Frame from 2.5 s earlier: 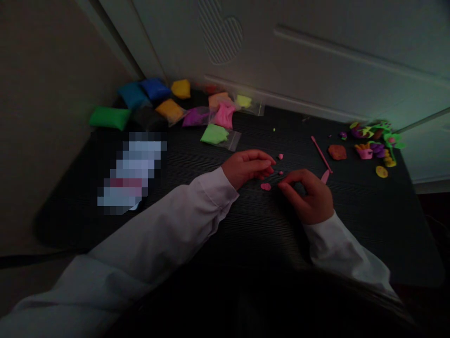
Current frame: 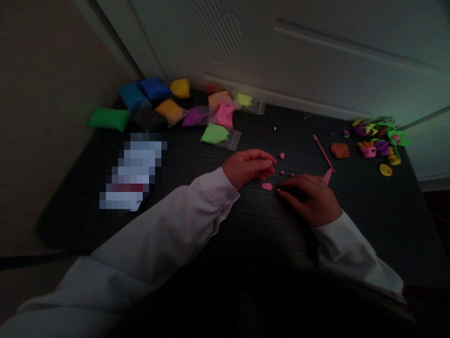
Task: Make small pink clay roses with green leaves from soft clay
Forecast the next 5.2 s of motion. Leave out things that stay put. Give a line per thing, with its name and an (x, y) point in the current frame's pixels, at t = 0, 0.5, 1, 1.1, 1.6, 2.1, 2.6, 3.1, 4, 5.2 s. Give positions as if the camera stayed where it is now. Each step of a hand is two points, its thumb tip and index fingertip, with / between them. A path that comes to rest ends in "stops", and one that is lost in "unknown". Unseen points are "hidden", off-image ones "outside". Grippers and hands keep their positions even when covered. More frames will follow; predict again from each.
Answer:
right hand: (284, 195)/(282, 187) (288, 205)/(280, 190) (284, 207)/(277, 192) (284, 207)/(278, 192) stops

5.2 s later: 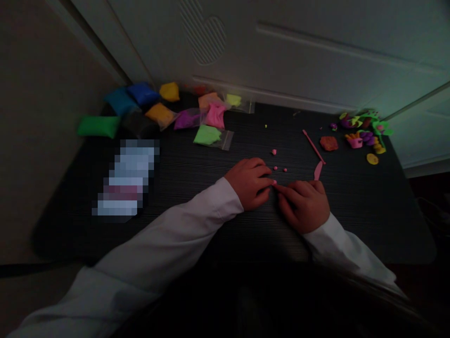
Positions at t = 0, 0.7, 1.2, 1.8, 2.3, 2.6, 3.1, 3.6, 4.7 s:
left hand: (269, 191)/(276, 183) (269, 191)/(276, 183) (270, 191)/(276, 184) (270, 193)/(274, 187) (271, 194)/(273, 189) (272, 193)/(270, 189) (270, 192)/(277, 182) stops
right hand: (281, 199)/(275, 186) (282, 197)/(276, 183) (283, 196)/(277, 183) (282, 196)/(275, 182) (280, 195)/(274, 181) (280, 196)/(274, 181) (283, 197)/(275, 183) (287, 192)/(281, 181) (287, 191)/(280, 183)

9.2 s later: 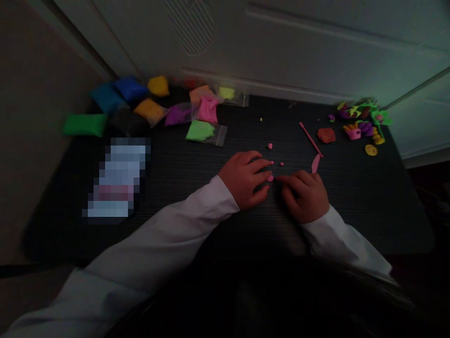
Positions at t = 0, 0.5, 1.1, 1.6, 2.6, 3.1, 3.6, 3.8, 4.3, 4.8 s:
small pink clay petal piece: (271, 178) (271, 177) (270, 177) (271, 178) (269, 178) (268, 178) (263, 179) stops
left hand: (268, 188)/(274, 177) (269, 193)/(275, 177) (269, 191)/(274, 180) (269, 184)/(275, 173) (250, 150)/(255, 151) stops
right hand: (285, 187)/(276, 178) (285, 186)/(277, 178) (285, 186)/(276, 178) (283, 182)/(278, 175) (273, 177)/(268, 176) (273, 177)/(270, 176) (270, 178)/(266, 177) stops

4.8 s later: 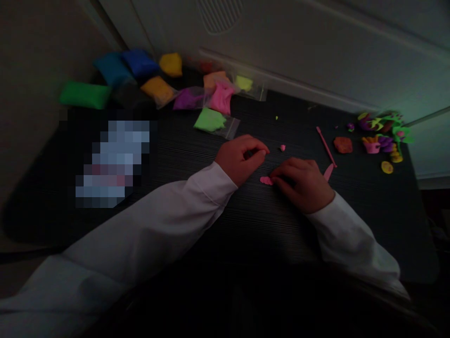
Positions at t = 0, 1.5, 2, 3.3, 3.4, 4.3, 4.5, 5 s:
left hand: (264, 152)/(269, 154) (267, 159)/(270, 159) (271, 180)/(272, 179) (270, 166)/(270, 164) (268, 170)/(268, 167) stops
right hand: (277, 179)/(273, 178) (275, 184)/(273, 182) (282, 184)/(278, 182) (285, 169)/(282, 165) (284, 170)/(281, 165) (288, 176)/(281, 166) (287, 179)/(279, 167) (286, 181)/(278, 167)

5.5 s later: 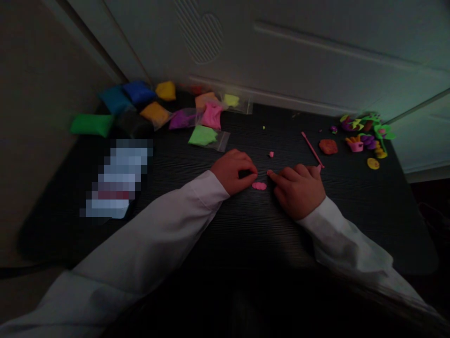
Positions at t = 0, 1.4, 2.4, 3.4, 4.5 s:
left hand: (258, 176)/(258, 175) (264, 180)/(268, 167) (267, 177)/(267, 172) (264, 173)/(265, 169) (264, 169)/(265, 168)
right hand: (276, 186)/(268, 173) (272, 179)/(269, 174) (271, 175)/(267, 171) stops

